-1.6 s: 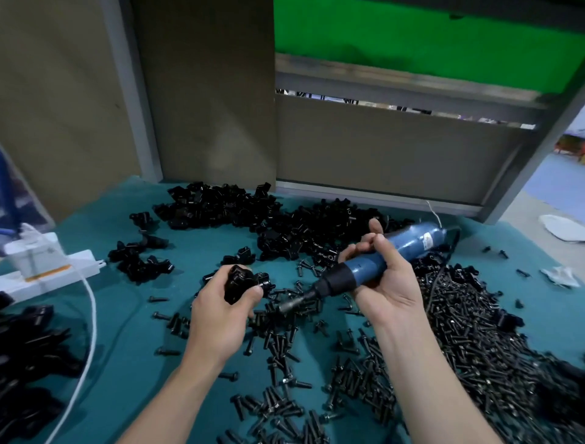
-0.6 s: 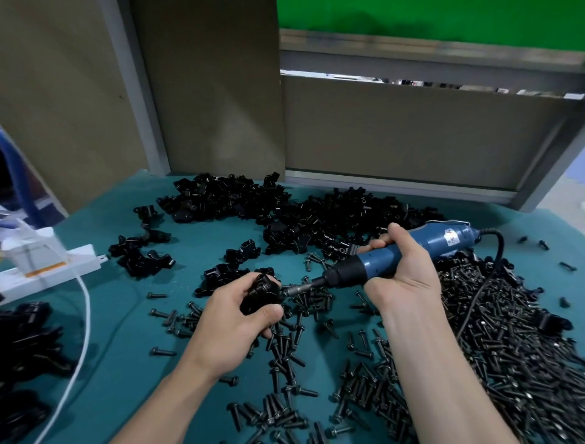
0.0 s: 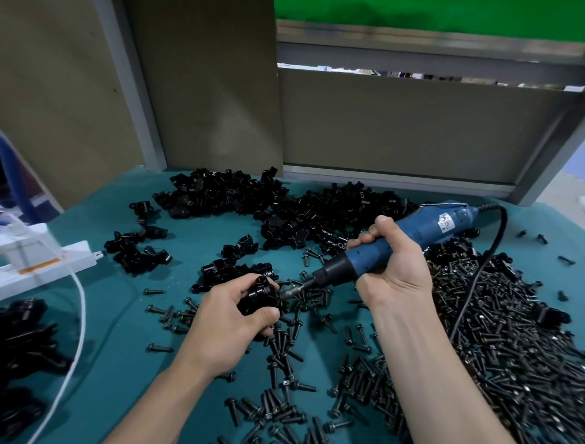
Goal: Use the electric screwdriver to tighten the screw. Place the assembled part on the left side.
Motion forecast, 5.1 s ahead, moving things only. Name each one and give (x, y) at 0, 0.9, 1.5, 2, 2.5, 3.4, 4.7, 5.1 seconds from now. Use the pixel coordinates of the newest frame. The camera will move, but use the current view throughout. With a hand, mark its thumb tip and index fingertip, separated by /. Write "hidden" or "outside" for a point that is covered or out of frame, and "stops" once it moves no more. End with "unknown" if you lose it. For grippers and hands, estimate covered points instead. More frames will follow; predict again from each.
blue electric screwdriver: (386, 249) (383, 251) (378, 255) (389, 244) (381, 249) (393, 247) (322, 278) (322, 278)
black plastic clamp with screws: (259, 295) (259, 297) (257, 297) (270, 307) (269, 307) (248, 303) outside outside
left hand: (276, 306)/(280, 291) (276, 308)/(279, 288) (273, 308)/(276, 292) (284, 317)/(294, 301) (290, 325)/(282, 316) (258, 292)/(261, 293) outside outside
right hand: (368, 218)/(379, 224) (363, 220)/(377, 225) (361, 222)/(372, 229) (372, 214)/(379, 210) (373, 214)/(381, 221) (386, 212)/(384, 210) outside outside

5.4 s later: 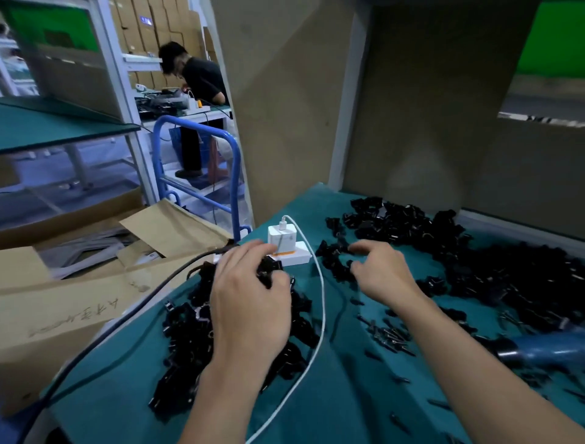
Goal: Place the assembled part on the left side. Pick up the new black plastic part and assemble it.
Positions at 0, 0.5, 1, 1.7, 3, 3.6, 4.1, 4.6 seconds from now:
black plastic clamp half: (353, 269) (371, 268) (465, 308) (501, 313) (428, 293) (418, 289) (468, 316) (476, 323)
black plastic clamp half: hidden hidden hidden hidden (510, 289) (541, 285) (532, 313) (525, 325)
left hand: (272, 272)/(276, 246) (356, 288)/(361, 257) (478, 318)/(485, 298) (522, 322)/(549, 313) (442, 291)/(452, 280) (430, 293)/(447, 286) (495, 329)/(507, 331) (509, 337)/(526, 341)
right hand: (357, 262)/(347, 245) (367, 274)/(361, 262) (492, 316)/(482, 287) (513, 330)/(496, 321) (516, 301)/(524, 280) (523, 290)/(517, 282) (540, 323)/(535, 305) (528, 322)/(529, 302)

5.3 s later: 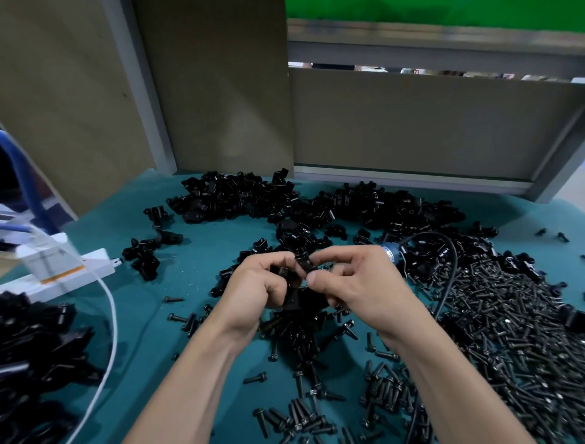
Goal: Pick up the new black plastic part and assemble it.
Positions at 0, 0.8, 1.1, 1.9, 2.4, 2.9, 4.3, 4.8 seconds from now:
black plastic clamp half: (288, 278) (295, 293) (309, 269) (302, 264) (287, 259) (276, 267) (306, 269) (306, 265)
black plastic clamp half: (305, 265) (306, 280) (322, 259) (312, 262) (295, 261) (282, 269) (314, 264) (315, 261)
dark metal screw: hidden hidden hidden hidden hidden (329, 315) (320, 263) (323, 255)
left hand: (279, 313)/(303, 288) (287, 308)/(314, 266) (312, 278)/(322, 259) (309, 261)/(319, 250) (293, 253)/(300, 245) (282, 256)/(284, 251) (318, 266)/(324, 252) (321, 269)/(322, 247)
right hand: (302, 273)/(305, 260) (303, 304)/(303, 274) (318, 276)/(325, 254) (301, 283)/(316, 269) (312, 284)/(312, 276) (327, 317)/(327, 320) (318, 260)/(327, 273) (323, 243)/(337, 289)

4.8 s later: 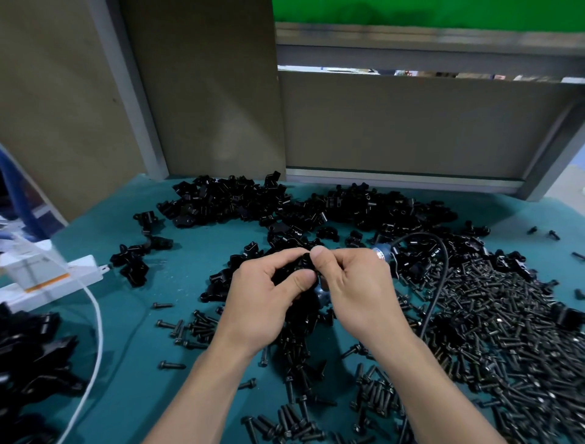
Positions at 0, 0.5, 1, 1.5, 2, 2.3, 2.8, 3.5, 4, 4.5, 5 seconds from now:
black plastic clamp half: (294, 268) (291, 268) (286, 271) (285, 273) (285, 274) (285, 275) (288, 278) (289, 279) (255, 266) (254, 266) (262, 269)
black plastic clamp half: (303, 264) (300, 262) (295, 266) (293, 268) (293, 269) (294, 271) (296, 274) (297, 275) (264, 260) (263, 262) (272, 267)
dark metal screw: (311, 257) (309, 266) (304, 268) (303, 269) (303, 269) (304, 268) (305, 273) (304, 270) (255, 246) (251, 248) (261, 255)
left hand: (310, 272)/(311, 250) (302, 271)/(301, 248) (302, 275)/(297, 250) (299, 278)/(294, 252) (300, 279)/(294, 253) (300, 281)/(298, 257) (300, 282)/(299, 261) (302, 282)/(304, 263) (253, 247)/(269, 256) (275, 276)/(274, 257) (278, 277)/(279, 258)
right hand: (311, 246)/(326, 292) (314, 257)/(312, 279) (309, 263)/(308, 290) (307, 264)/(305, 285) (307, 267)/(305, 283) (308, 262)/(316, 294) (307, 267)/(309, 288) (309, 263)/(323, 296) (337, 313)/(329, 312) (323, 313)/(330, 312) (336, 282)/(322, 291)

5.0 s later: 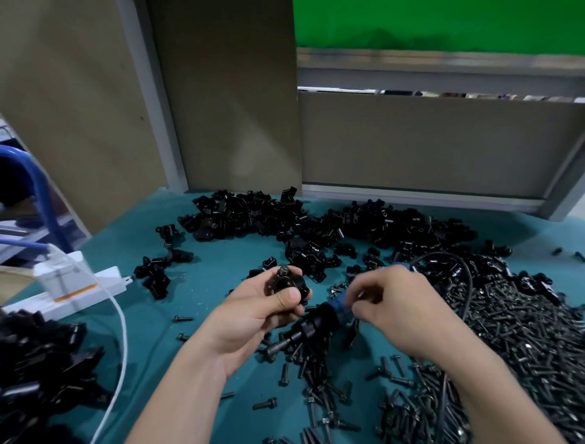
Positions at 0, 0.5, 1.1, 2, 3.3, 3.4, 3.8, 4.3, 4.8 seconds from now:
black plastic clamp half: (284, 286) (296, 291) (304, 295) (296, 295) (306, 301) (305, 300) (306, 298) (308, 300) (310, 303)
black plastic clamp half: (294, 284) (306, 289) (313, 295) (305, 294) (314, 300) (313, 299) (315, 298) (316, 299) (319, 303)
dark metal screw: (283, 271) (295, 277) (306, 283) (300, 284) (309, 289) (308, 288) (309, 285) (311, 288) (313, 292)
dark metal screw: (352, 307) (334, 290) (321, 295) (318, 304) (324, 301) (324, 299) (326, 300) (326, 307) (333, 309)
left hand: (302, 294)/(301, 274) (315, 300)/(316, 290) (323, 309)/(324, 299) (315, 311)/(319, 303) (322, 320)/(325, 308) (322, 318)/(324, 307) (324, 316)/(326, 305) (326, 318)/(327, 308) (328, 323)/(328, 313)
right hand: (358, 301)/(345, 310) (334, 274)/(330, 282) (322, 289)/(331, 306) (321, 296)/(327, 315) (325, 293)/(340, 323) (324, 288)/(334, 320) (328, 291)/(334, 318) (325, 302)/(335, 325) (330, 312)/(339, 326)

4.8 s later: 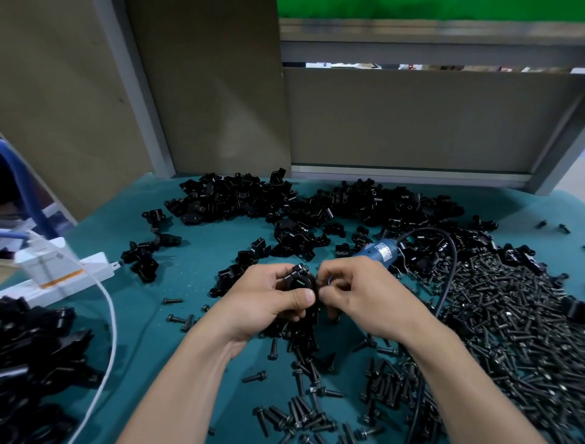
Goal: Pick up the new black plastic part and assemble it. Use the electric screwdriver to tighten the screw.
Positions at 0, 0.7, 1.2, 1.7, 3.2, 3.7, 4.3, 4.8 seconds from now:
blue electric screwdriver: (364, 258) (364, 258) (334, 280) (367, 265) (429, 253) (424, 252) (424, 250) (430, 252)
black plastic clamp half: (297, 280) (285, 266) (270, 271) (267, 273) (290, 297) (289, 295) (288, 304) (271, 296)
black plastic clamp half: (305, 279) (293, 265) (278, 271) (276, 274) (298, 298) (297, 295) (297, 304) (281, 295)
dark metal screw: (300, 269) (288, 254) hidden hidden (293, 282) (294, 282) hidden hidden
dark metal screw: (319, 285) (306, 271) hidden hidden (307, 306) (308, 305) hidden hidden
left hand: (314, 298)/(315, 289) (301, 280)/(301, 274) (287, 278)/(281, 268) (284, 279)/(280, 271) (307, 313)/(305, 298) (308, 311)/(307, 300) (302, 300)/(309, 310) (284, 295)/(293, 299)
right hand: (317, 288)/(325, 301) (322, 258)/(332, 297) (332, 259)/(343, 280) (367, 252)/(378, 253) (393, 235)/(408, 238) (394, 233)/(409, 234) (402, 231)/(411, 220) (419, 231)/(426, 222)

